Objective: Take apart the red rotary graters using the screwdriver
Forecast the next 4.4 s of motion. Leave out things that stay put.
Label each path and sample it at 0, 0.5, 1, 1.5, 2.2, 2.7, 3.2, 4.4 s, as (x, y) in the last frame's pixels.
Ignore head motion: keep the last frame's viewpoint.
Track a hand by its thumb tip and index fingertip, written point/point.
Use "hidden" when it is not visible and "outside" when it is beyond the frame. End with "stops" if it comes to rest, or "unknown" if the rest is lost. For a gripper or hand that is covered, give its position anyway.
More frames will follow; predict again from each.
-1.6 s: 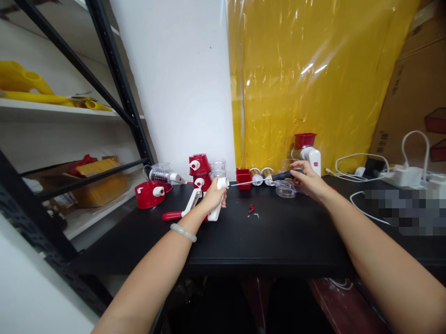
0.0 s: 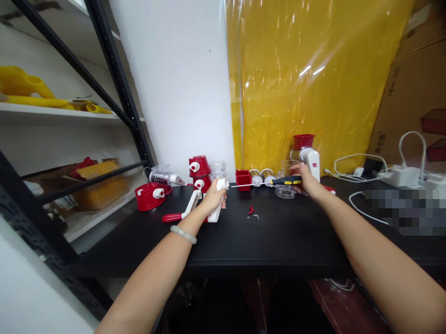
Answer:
right hand: (295, 166)/(291, 172) (294, 166)/(292, 168) (293, 165)/(291, 170) (293, 166)/(289, 173) (287, 170)/(289, 175) (287, 171)/(290, 174) (289, 172)/(291, 172) (290, 174)/(294, 167)

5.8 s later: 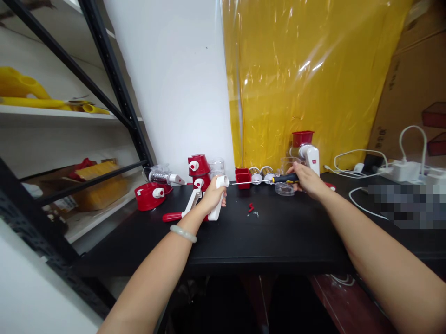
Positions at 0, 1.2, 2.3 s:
right hand: (289, 164)/(288, 173) (291, 161)/(288, 172) (291, 166)/(296, 166)

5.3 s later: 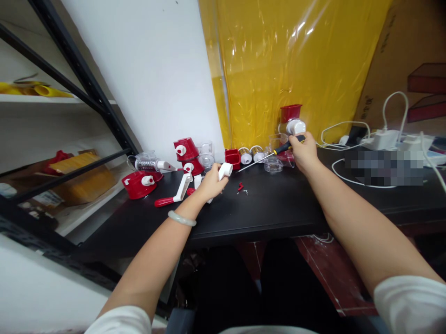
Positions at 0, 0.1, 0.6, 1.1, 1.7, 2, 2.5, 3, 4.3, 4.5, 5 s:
black and yellow screwdriver: (272, 154) (272, 154) (259, 163) (254, 175) (261, 176) (261, 176) (261, 176) (261, 176) (261, 176) (259, 176) (255, 176)
small metal screw: hidden hidden hidden hidden hidden hidden hidden (231, 173) (233, 172) (238, 178) (251, 192)
right hand: (289, 136)/(290, 137) (287, 137)/(292, 139) (266, 160)/(272, 152) (257, 173)/(257, 171) (230, 173)/(233, 177) (233, 172)/(236, 177) (234, 174)/(237, 176) (233, 173)/(234, 173) (235, 171)/(235, 172) (240, 184)/(241, 185) (263, 177)/(261, 170)

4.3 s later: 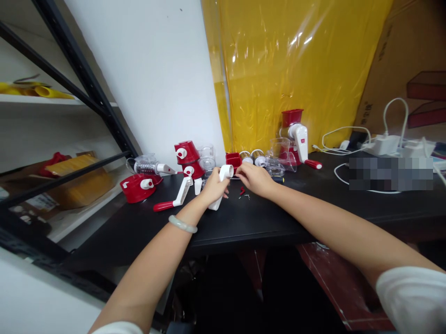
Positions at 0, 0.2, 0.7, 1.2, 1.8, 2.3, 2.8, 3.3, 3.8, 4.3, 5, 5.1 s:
black and yellow screwdriver: (266, 179) (263, 179) (257, 180) (256, 169) (256, 150) stops
white grater crank arm: (220, 186) (219, 186) (217, 184) (202, 174) (205, 176) (207, 176) (206, 175) (206, 175) (205, 176) (205, 178) stops
small metal screw: (236, 176) (241, 182) (254, 197) stops
left hand: (231, 180)/(225, 174) (230, 180)/(224, 174) (226, 179)/(223, 170) (211, 163)/(203, 158) (213, 167)/(206, 162) (214, 167)/(207, 161) (213, 167)/(207, 163) (213, 167)/(206, 163) (212, 167)/(206, 165) (211, 169)/(206, 166) stops
right hand: (238, 175)/(237, 176) (242, 188)/(243, 189) (265, 181)/(263, 174) (264, 171)/(265, 168) (270, 141)/(274, 143) (270, 141)/(274, 142) (270, 141)/(274, 143) (270, 140)/(274, 143) (268, 144)/(273, 143) (273, 138)/(277, 139) (275, 137)/(276, 139) (277, 140)/(279, 132)

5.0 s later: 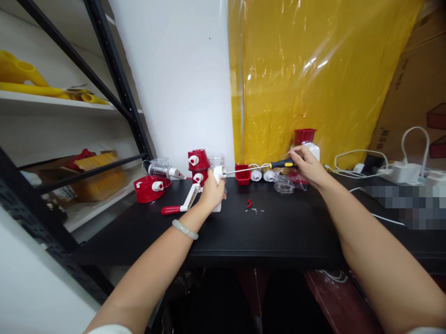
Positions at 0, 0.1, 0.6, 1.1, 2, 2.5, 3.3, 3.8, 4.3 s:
right hand: (289, 154)/(289, 156) (290, 156)/(293, 149) (290, 154)/(289, 156) (289, 154)/(290, 157) (294, 154)/(299, 145) (292, 158)/(296, 145) (292, 152)/(292, 157) stops

